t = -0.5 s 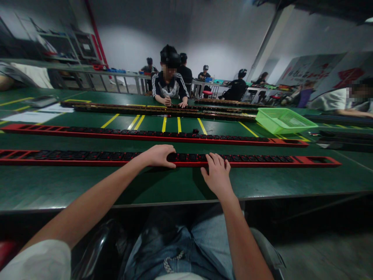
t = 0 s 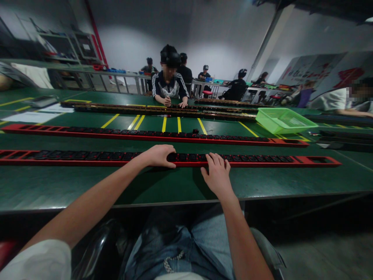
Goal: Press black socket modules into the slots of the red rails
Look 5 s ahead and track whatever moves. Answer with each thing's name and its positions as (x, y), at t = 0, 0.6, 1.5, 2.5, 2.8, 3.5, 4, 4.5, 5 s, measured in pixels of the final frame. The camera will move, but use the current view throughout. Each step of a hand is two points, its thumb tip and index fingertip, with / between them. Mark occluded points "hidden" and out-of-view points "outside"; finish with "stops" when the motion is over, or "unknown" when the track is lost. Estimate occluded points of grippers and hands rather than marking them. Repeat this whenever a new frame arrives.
long red rail with black socket modules: (166, 159) (166, 160) (166, 160) (166, 160) (166, 160) (173, 159) stops
right hand: (205, 166)/(206, 155) (205, 166)/(206, 155) (206, 166)/(207, 156) (206, 166)/(206, 155) (206, 166)/(207, 155) (210, 165)/(214, 155) (203, 167)/(201, 156) stops

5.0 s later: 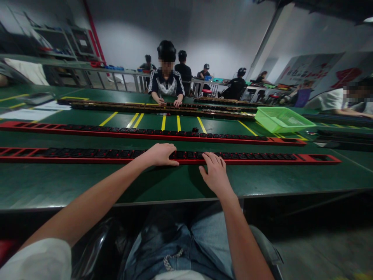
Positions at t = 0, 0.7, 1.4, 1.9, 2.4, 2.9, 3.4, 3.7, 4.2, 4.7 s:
long red rail with black socket modules: (174, 158) (173, 158) (173, 157) (173, 157) (173, 158) (173, 158) (172, 157) (177, 156) (181, 157) (184, 157)
left hand: (179, 164)/(174, 155) (179, 164)/(174, 155) (179, 164)/(173, 155) (179, 164)/(173, 155) (179, 164)/(174, 155) (179, 163)/(174, 155) (164, 163)/(163, 155) (179, 162)/(174, 154) stops
right hand: (202, 165)/(201, 155) (203, 166)/(202, 154) (203, 165)/(201, 154) (202, 165)/(202, 154) (202, 166)/(202, 154) (201, 166)/(201, 154) (202, 166)/(202, 154) (206, 165)/(209, 153) (207, 164)/(212, 153) (200, 167)/(197, 155)

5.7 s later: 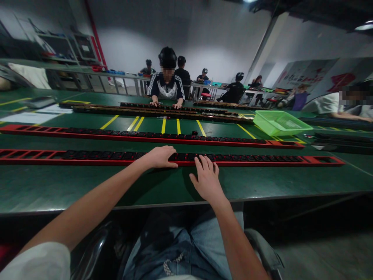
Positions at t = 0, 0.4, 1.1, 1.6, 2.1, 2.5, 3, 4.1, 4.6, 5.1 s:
left hand: (178, 166)/(175, 156) (178, 166)/(175, 156) (178, 166)/(175, 156) (178, 166)/(176, 156) (178, 166)/(176, 156) (178, 165)/(175, 156) (178, 165)/(176, 156) (178, 165)/(175, 156) (178, 166)/(175, 156) (166, 166)/(164, 156)

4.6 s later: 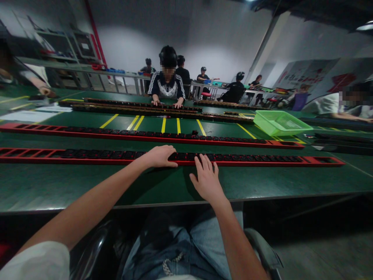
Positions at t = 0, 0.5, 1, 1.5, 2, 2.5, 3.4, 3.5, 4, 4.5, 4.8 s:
long red rail with black socket modules: (186, 159) (185, 158) (197, 159) stops
left hand: (178, 165)/(175, 155) (166, 166)/(164, 156) (180, 165)/(175, 157) (181, 167)/(176, 157) (181, 167)/(176, 157) (183, 161)/(183, 155) (181, 164)/(184, 154) stops
right hand: (193, 173)/(195, 157) (193, 173)/(195, 157) (198, 170)/(205, 156) (194, 172)/(194, 157) (191, 172)/(191, 159) (183, 173)/(186, 157) stops

